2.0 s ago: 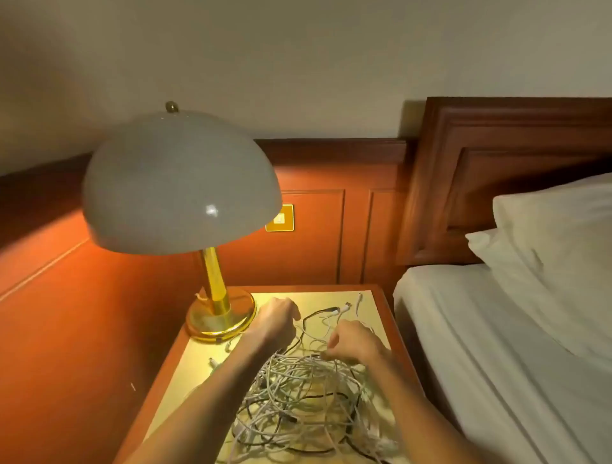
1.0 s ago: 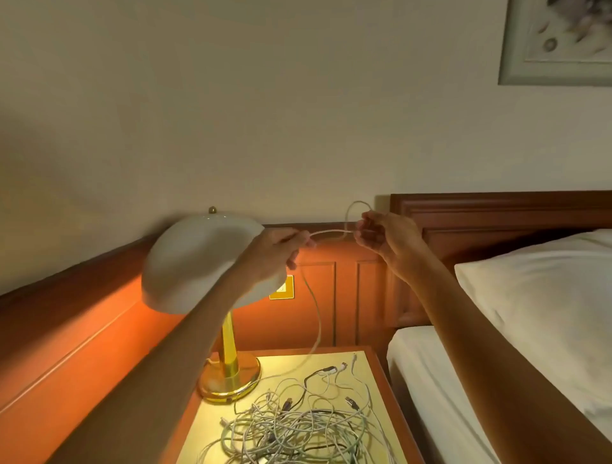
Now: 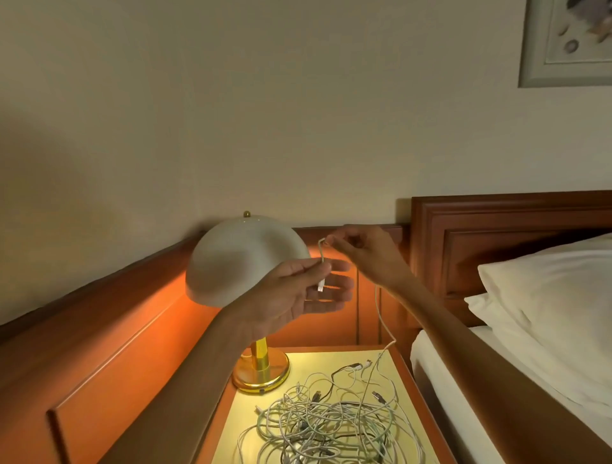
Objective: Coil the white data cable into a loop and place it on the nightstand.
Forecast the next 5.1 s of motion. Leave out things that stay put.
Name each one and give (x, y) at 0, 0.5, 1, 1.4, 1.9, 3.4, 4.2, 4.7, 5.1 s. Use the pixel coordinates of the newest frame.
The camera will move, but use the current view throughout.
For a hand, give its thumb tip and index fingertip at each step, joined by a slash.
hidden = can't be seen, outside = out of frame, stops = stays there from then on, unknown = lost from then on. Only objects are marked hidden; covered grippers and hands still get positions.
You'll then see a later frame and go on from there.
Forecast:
white data cable: (377, 292) (312, 313) (311, 283) (317, 293) (301, 273) (297, 276) (323, 307) (304, 316) (308, 319)
left hand: (329, 265)/(350, 267) (311, 286)/(320, 279) (299, 254)/(316, 247) (314, 285)/(325, 294) (289, 245)/(303, 240) (287, 254)/(305, 251) (309, 290)/(319, 306) (296, 292)/(299, 299) (298, 296)/(304, 311)
right hand: (329, 235)/(322, 243) (323, 308)/(318, 309) (323, 296)/(316, 306) (320, 283)/(325, 282) (313, 308)/(303, 313) (324, 305)/(316, 310) (332, 295)/(328, 300) (322, 324)/(310, 339) (312, 314)/(306, 336)

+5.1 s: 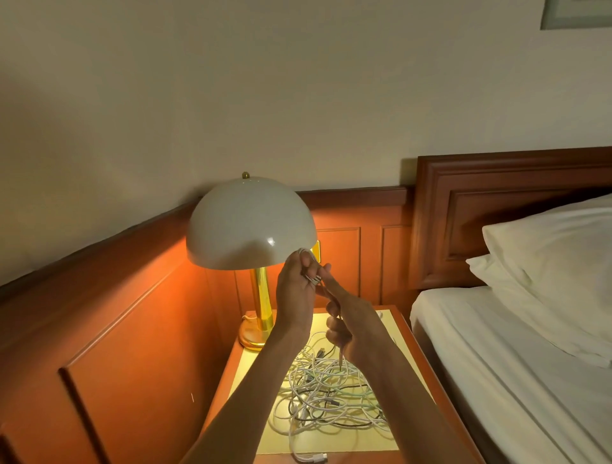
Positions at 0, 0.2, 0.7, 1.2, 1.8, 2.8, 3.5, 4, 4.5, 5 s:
white data cable: (314, 277) (300, 258) (281, 260) (298, 266) (297, 277) (330, 312) (349, 313) (341, 301) (340, 307) (333, 310)
left hand: (303, 255)/(310, 268) (286, 253)/(294, 273) (267, 239)/(276, 245) (285, 243)/(280, 270) (285, 241)/(300, 267) (321, 290)/(328, 318) (342, 298)/(347, 318) (331, 287)/(341, 299) (332, 293)/(336, 294) (328, 293)/(337, 310)
right hand: (318, 272)/(311, 294) (307, 277)/(327, 301) (314, 270)/(302, 262) (316, 263)/(312, 237) (310, 273)/(299, 275) (331, 295)/(326, 303) (368, 294)/(360, 289) (344, 296)/(343, 302) (340, 314)/(337, 311) (339, 305)/(337, 285)

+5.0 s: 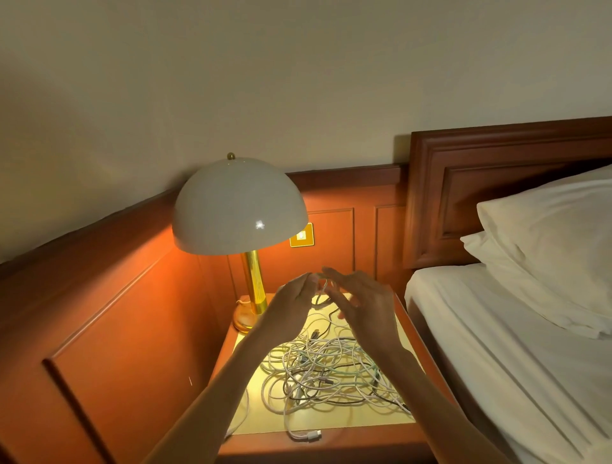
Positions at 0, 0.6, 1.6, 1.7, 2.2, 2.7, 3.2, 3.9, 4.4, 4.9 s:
white data cable: (322, 292) (325, 279) (341, 292) (340, 290) (330, 294) (331, 296) (326, 306) (326, 296) (323, 294) (323, 302)
left hand: (317, 275)/(327, 292) (312, 263)/(320, 283) (330, 274)/(339, 297) (326, 273)/(338, 292) (320, 280)/(324, 293) (321, 285)/(322, 291) (311, 315)/(322, 294) (319, 288)/(321, 292) (315, 284)/(319, 292) (322, 292)/(326, 294)
right hand: (328, 286)/(326, 266) (368, 280)/(363, 274) (348, 295)/(351, 289) (340, 294)/(339, 288) (333, 295)/(326, 297) (333, 302)/(330, 302) (329, 312)/(328, 314) (335, 306)/(332, 305) (328, 302)/(334, 297) (321, 299)/(321, 299)

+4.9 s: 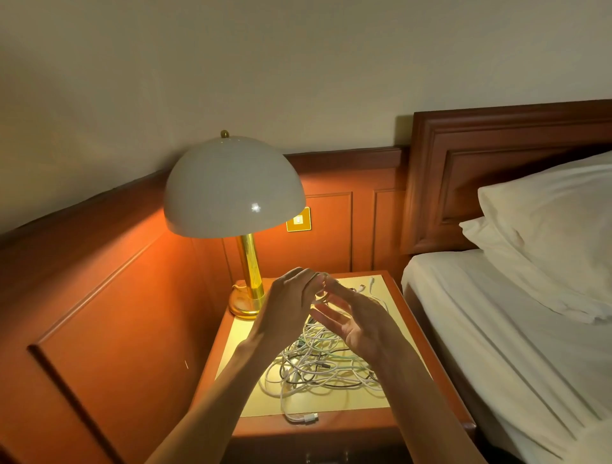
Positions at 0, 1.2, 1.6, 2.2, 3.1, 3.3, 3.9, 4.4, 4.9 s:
white data cable: (321, 287) (311, 276) (317, 284) (326, 295) (329, 304) (338, 320) (446, 368) (446, 387) (431, 383)
left hand: (321, 277)/(325, 279) (300, 261)/(303, 278) (304, 266)/(307, 283) (321, 271)/(325, 289) (333, 273)/(333, 294) (340, 288)/(340, 311) (431, 338)/(434, 363) (418, 373)/(416, 373) (396, 335)/(395, 333)
right hand: (320, 284)/(320, 284) (322, 288)/(308, 280) (313, 297)/(320, 279) (334, 305)/(334, 300) (339, 314)/(327, 328) (347, 330)/(336, 346) (454, 371)/(447, 369) (454, 387)/(451, 386) (432, 371)/(433, 369)

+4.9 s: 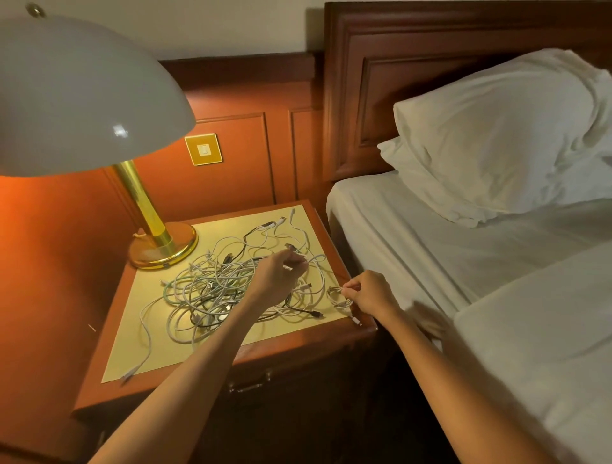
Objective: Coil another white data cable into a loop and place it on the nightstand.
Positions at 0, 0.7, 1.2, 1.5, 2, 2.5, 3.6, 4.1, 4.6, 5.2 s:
white data cable: (304, 268) (251, 134) (209, 40) (195, 44) (215, 4) outside (238, 69) (198, 90) outside outside
tangled pile of cables: (220, 292) (228, 278) (219, 273) (219, 269) (228, 272) (237, 259) (238, 281) stops
left hand: (305, 262)/(305, 260) (220, 121)/(223, 128) (179, 52)/(183, 51) (161, 45)/(164, 46) (166, 72)/(164, 55) (208, 112)/(218, 118) (191, 38)/(204, 48) (24, 63)/(47, 85) outside outside/(44, 116)
right hand: (343, 289)/(345, 287) (265, 169)/(265, 161) (227, 67)/(220, 79) (194, 92)/(196, 83) (211, 16)/(212, 29) outside (234, 72)/(226, 77) (245, 69)/(230, 68) outside outside

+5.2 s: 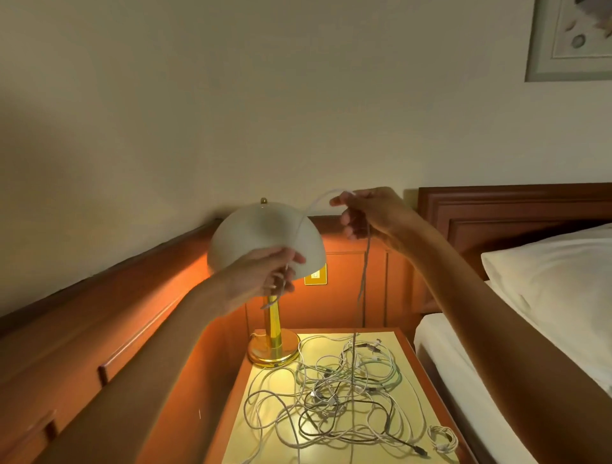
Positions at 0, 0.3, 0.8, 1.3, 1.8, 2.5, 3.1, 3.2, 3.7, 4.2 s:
white data cable: (335, 193) (319, 255) (318, 270) (317, 256) (306, 317) (294, 306) (292, 316) (295, 304) (315, 316) (302, 319)
left hand: (294, 253)/(304, 266) (295, 259)/(302, 275) (311, 278)/(330, 291) (314, 287)/(339, 293) (304, 287)/(314, 279) (291, 280)/(305, 273) (299, 295)/(310, 302) (295, 279)/(311, 279) (324, 311)/(325, 330) (300, 293)/(321, 297)
right hand: (345, 196)/(334, 206) (328, 256)/(314, 221) (326, 260)/(321, 266) (329, 246)/(323, 253) (317, 318)/(313, 317) (302, 335)/(293, 342) (310, 289)/(308, 290) (310, 302)/(306, 310) (317, 316)/(323, 318) (316, 308)/(310, 317)

